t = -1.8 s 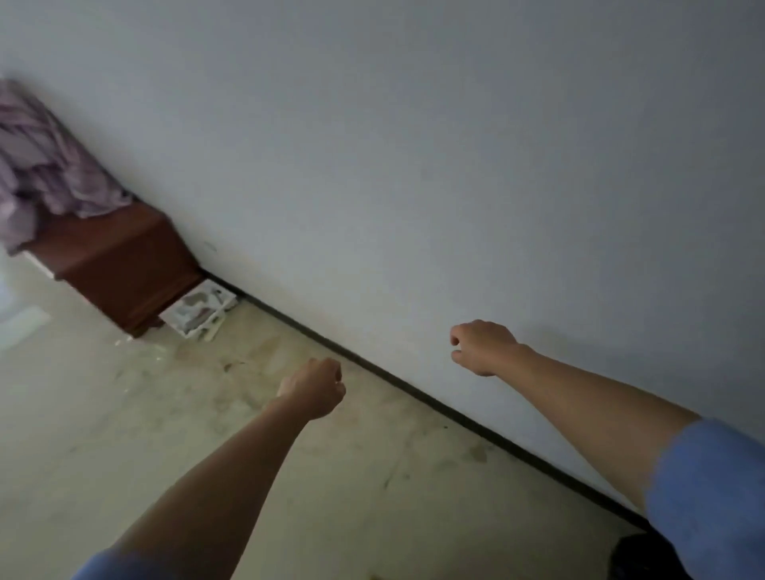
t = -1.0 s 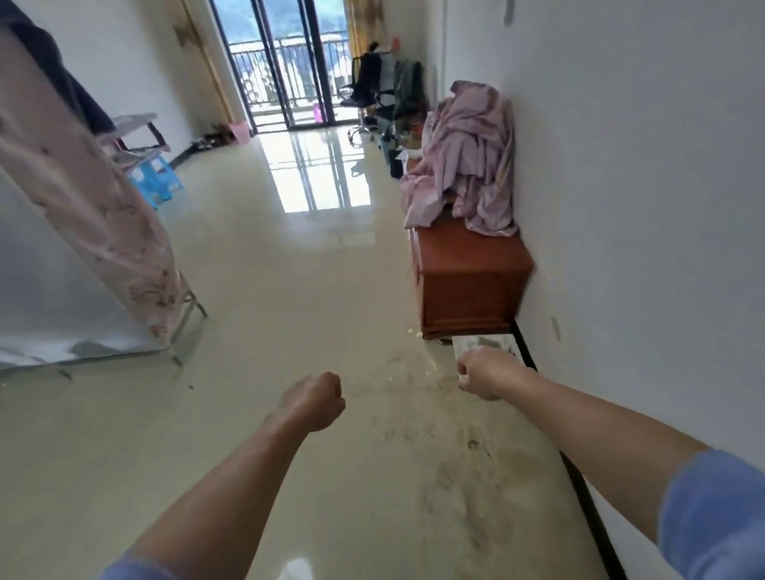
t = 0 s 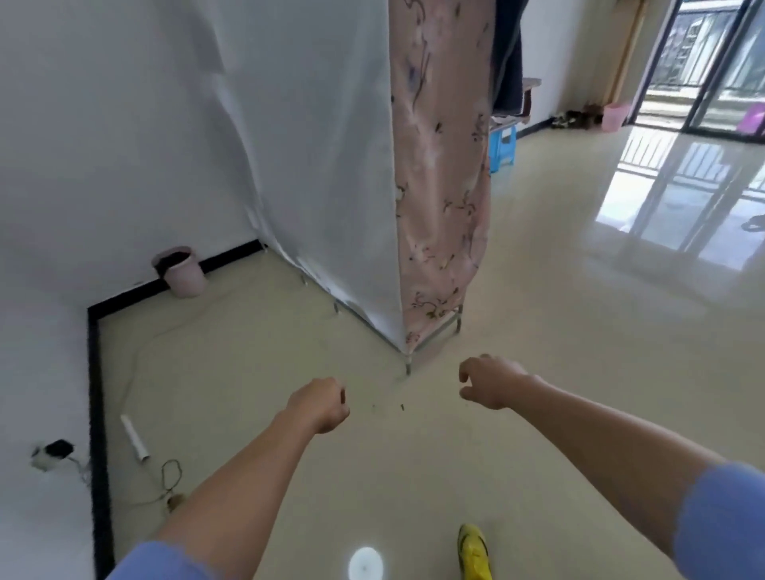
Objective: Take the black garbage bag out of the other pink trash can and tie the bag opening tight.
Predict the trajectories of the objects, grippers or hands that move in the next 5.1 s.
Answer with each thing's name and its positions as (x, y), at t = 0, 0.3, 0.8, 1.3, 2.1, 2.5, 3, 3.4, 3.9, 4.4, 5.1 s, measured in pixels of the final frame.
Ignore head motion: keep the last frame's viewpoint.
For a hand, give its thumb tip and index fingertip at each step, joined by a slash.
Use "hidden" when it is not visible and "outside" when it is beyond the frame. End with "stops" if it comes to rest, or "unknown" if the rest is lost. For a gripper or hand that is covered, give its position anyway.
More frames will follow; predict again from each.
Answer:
black plastic garbage bag: (171, 261) (171, 261) (171, 261) (171, 261) (171, 261) (171, 261) (171, 261) (171, 261) (160, 254) (143, 231) (160, 275)
left hand: (342, 406)/(341, 406) (287, 324)/(287, 326) (187, 279)/(183, 284) (159, 225)/(156, 230) (116, 214)/(114, 220) (106, 217)/(106, 222) (127, 250)/(129, 253) (144, 278)/(147, 281) (130, 263)/(133, 265) (115, 247)/(116, 247) (138, 294)/(140, 296)
right hand: (460, 389)/(463, 377) (375, 297)/(378, 295) (259, 252)/(262, 252) (218, 212)/(221, 213) (161, 200)/(163, 202) (148, 208)/(148, 211) (152, 244)/(152, 244) (168, 270)/(159, 268) (158, 245)/(159, 245) (138, 221)/(141, 224) (156, 263)/(159, 265)

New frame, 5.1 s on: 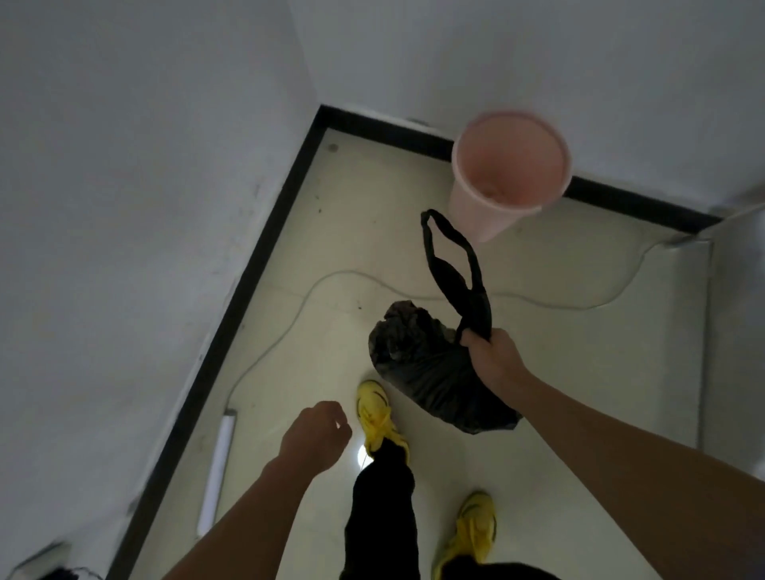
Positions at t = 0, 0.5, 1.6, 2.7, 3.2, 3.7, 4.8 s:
black plastic garbage bag: (439, 368) (417, 395) (408, 353) (405, 362) (407, 366) (407, 365) (407, 378)
left hand: (345, 421)/(347, 422) (368, 405)/(356, 372) (368, 345)/(374, 342) (373, 352)/(381, 344) (369, 337)/(375, 349) (380, 349)/(385, 349) (391, 369)/(388, 377)
right hand: (462, 334)/(460, 354) (439, 368)/(439, 379) (432, 357)/(443, 346) (426, 360)/(423, 346) (416, 348)/(418, 342) (433, 335)/(422, 333) (407, 344)/(403, 349)

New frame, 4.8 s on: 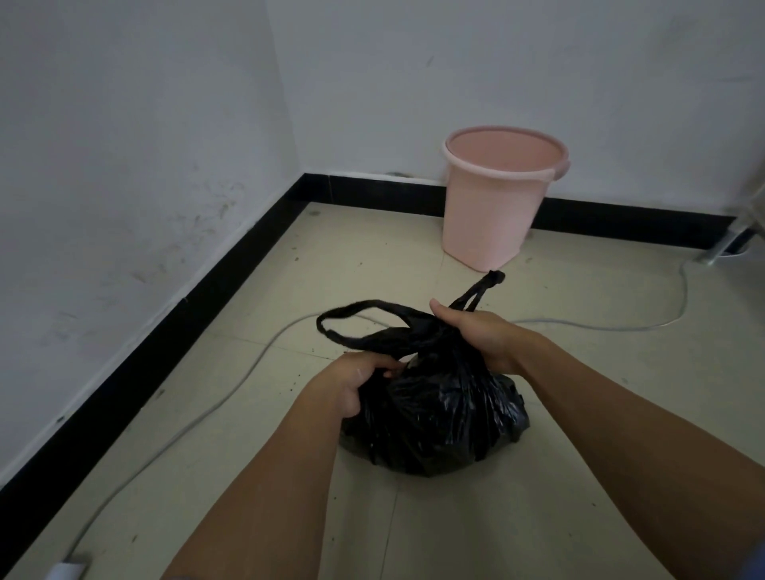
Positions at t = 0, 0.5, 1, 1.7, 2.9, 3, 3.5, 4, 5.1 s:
black plastic garbage bag: (433, 407) (433, 412) (434, 418) (437, 421) (427, 390) (423, 383) (411, 373) (412, 401) (431, 416)
left hand: (404, 373)/(401, 375) (388, 366)/(377, 370) (399, 376)/(386, 386) (399, 332)/(404, 354) (375, 316)/(378, 293) (389, 299)/(386, 285) (336, 255)/(335, 242) (346, 345)/(344, 352) (390, 366)/(362, 377)
right hand: (427, 302)/(420, 336) (425, 310)/(406, 338) (433, 313)/(422, 326) (438, 365)/(441, 358) (464, 288)/(449, 308) (476, 274)/(454, 299) (506, 261)/(490, 279) (544, 311)/(514, 320) (454, 338)/(457, 341)

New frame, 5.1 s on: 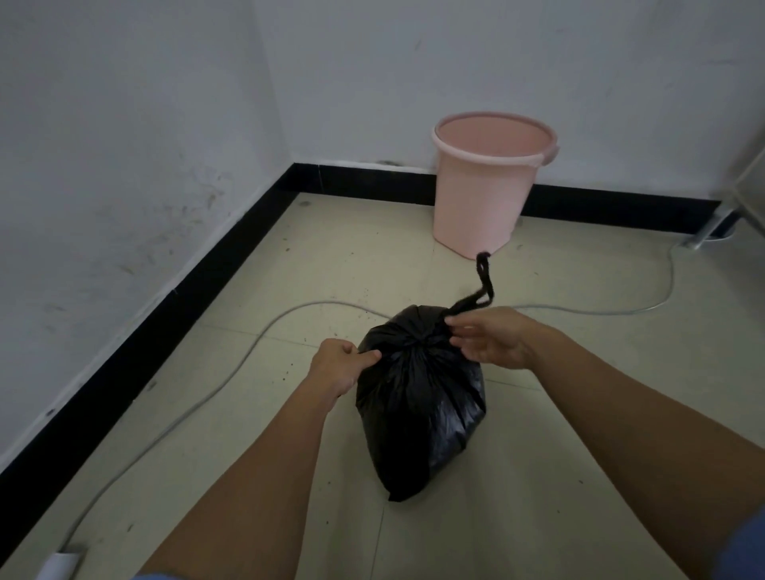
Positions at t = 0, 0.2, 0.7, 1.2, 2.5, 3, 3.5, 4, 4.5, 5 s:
black plastic garbage bag: (421, 399) (420, 398) (429, 404) (424, 410) (398, 404) (421, 422) (433, 434) (439, 436) (430, 425) (425, 391)
left hand: (381, 351)/(353, 363) (383, 349)/(359, 362) (367, 322)/(365, 325) (352, 263)/(351, 266) (397, 352)/(394, 355) (400, 375)/(388, 370) (445, 334)/(437, 333) (420, 343)/(431, 338) (440, 337)/(435, 339) (399, 344)/(385, 350)
right hand: (443, 323)/(446, 326) (441, 298)/(446, 312) (429, 313)/(436, 330) (401, 330)/(422, 349) (424, 340)/(428, 327) (430, 339)/(434, 336) (492, 298)/(472, 320) (484, 311)/(466, 330) (493, 297)/(470, 313) (513, 303)/(500, 314)

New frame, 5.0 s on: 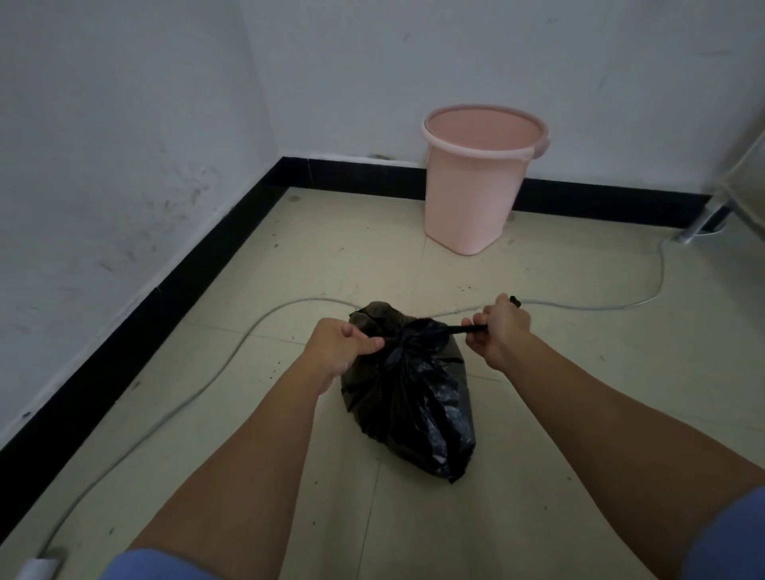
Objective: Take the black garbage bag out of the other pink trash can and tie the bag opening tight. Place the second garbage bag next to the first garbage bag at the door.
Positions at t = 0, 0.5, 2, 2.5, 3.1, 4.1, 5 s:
black plastic garbage bag: (411, 390) (412, 389) (371, 476) hidden hidden hidden hidden
left hand: (385, 342)/(370, 349) (322, 343)/(325, 346) unknown
right hand: (502, 300)/(487, 311) (397, 306)/(413, 293) unknown

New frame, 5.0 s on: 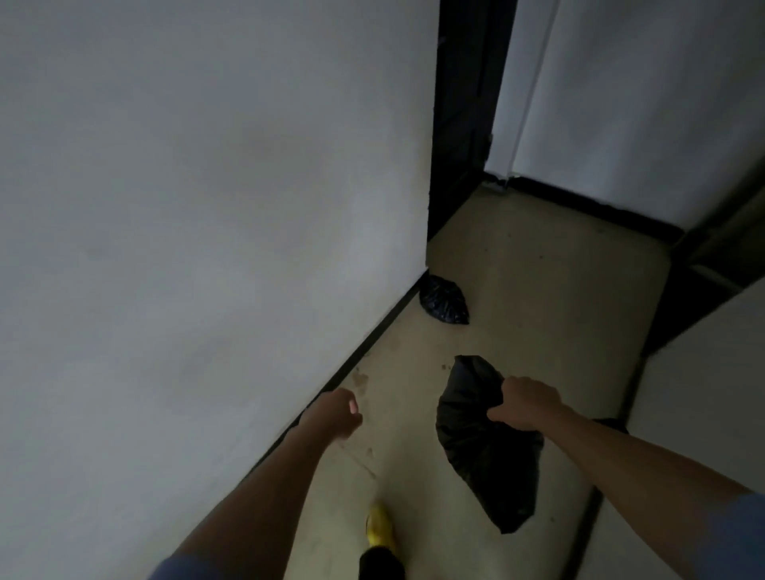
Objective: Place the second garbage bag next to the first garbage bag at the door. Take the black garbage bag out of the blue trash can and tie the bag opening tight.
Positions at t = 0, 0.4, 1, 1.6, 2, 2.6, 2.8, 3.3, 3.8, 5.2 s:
black plastic garbage bag: (488, 442) (467, 349) (432, 330) (418, 337) (424, 342) (424, 342) (424, 342) hidden hidden hidden
left hand: (360, 416)/(356, 414) (386, 291)/(385, 294) (403, 282)/(402, 285) (404, 323)/(403, 326) (408, 289)/(407, 292) (391, 326)/(386, 332) (353, 400)/(348, 409) outside unknown
right hand: (485, 415)/(508, 405) (459, 296)/(473, 291) (434, 281)/(442, 278) (429, 312)/(427, 306) (443, 283)/(443, 286) (422, 267)/(427, 267) (368, 312)/(364, 314) outside unknown

